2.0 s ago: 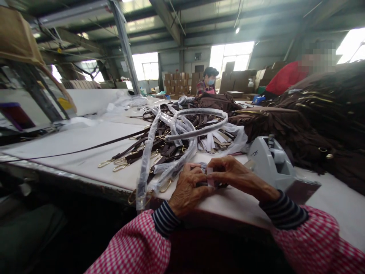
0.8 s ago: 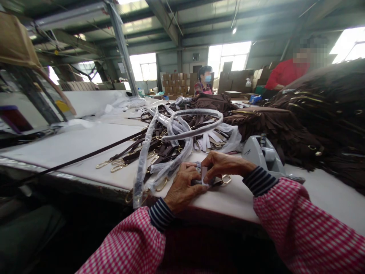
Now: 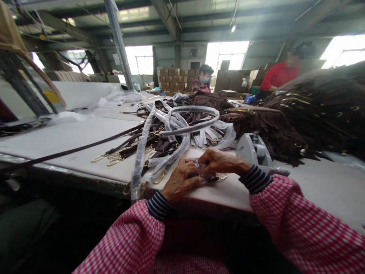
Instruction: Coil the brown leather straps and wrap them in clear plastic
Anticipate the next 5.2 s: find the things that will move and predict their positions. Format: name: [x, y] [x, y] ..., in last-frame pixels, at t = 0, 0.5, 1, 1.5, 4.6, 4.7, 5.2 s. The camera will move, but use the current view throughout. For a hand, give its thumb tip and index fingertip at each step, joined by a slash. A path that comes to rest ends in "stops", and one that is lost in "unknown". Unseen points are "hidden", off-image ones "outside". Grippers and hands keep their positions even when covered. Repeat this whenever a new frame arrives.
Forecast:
right hand: [202, 177]/[204, 176] [204, 175]/[202, 177] [203, 174]/[190, 175] [207, 191]/[199, 180] [290, 175]/[286, 180] [290, 175]/[286, 180] [286, 178]/[283, 179]

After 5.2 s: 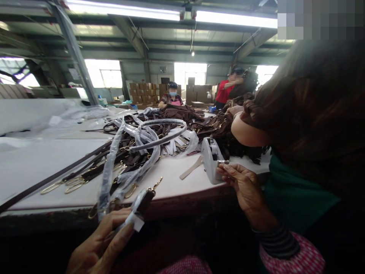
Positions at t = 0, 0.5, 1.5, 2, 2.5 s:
coiled brown strap in clear plastic with white band: hidden [138, 212] [140, 218] [140, 229] [146, 248]
right hand: [223, 166]/[224, 167] [223, 178]/[226, 183] [141, 228]/[153, 239] [139, 242]/[153, 245] [150, 246]/[155, 262]

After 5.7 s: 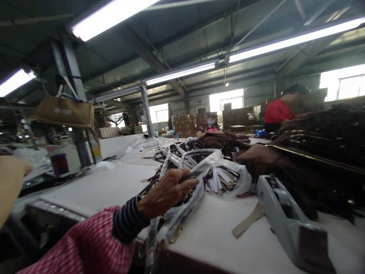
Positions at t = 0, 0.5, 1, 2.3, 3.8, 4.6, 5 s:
long brown strap in clear plastic sleeve: [208, 161] [226, 219] [231, 220] [216, 215] [207, 212] [209, 208] [208, 204]
left hand: [200, 179]/[189, 189] outside unknown

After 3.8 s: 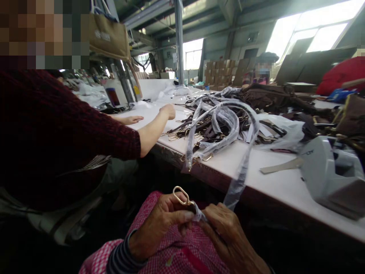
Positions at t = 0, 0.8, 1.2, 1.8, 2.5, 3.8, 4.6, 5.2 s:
long brown strap in clear plastic sleeve: [251, 145] [250, 144] [249, 141] [247, 139] [248, 137] [245, 143] [242, 146] [240, 147]
left hand: [196, 217]/[191, 213] [182, 224]/[185, 218] [189, 214]/[189, 202] [194, 220]/[183, 217] [189, 223]/[186, 223] [184, 237]/[183, 226] [173, 230]/[165, 218] [171, 205]/[169, 202]
right hand: [202, 220]/[203, 231] [197, 222]/[194, 229] [198, 219]/[197, 228] [200, 225]/[197, 232] [200, 229]/[197, 232] [196, 228]/[193, 235] [198, 224]/[194, 232] [203, 221]/[200, 228]

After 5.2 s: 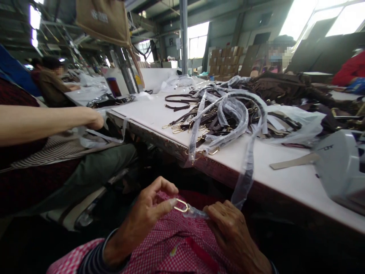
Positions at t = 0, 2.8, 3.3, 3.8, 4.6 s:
long brown strap in clear plastic sleeve: [253, 141] [237, 147] [259, 175] hidden [264, 156]
left hand: [178, 199]/[175, 196] [230, 190]/[233, 191] [252, 174]/[235, 172] unknown

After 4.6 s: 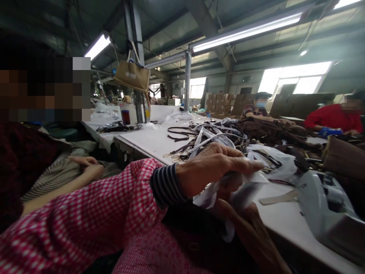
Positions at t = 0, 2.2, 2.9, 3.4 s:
long brown strap in clear plastic sleeve: [237, 186] [223, 147] [211, 157] [228, 139]
left hand: [284, 168]/[244, 175] [215, 127]/[206, 137] [205, 139]/[202, 150] [234, 106]/[218, 121]
right hand: [220, 202]/[217, 194] [219, 156]/[225, 167] [203, 169]/[204, 180] [213, 162]/[206, 163]

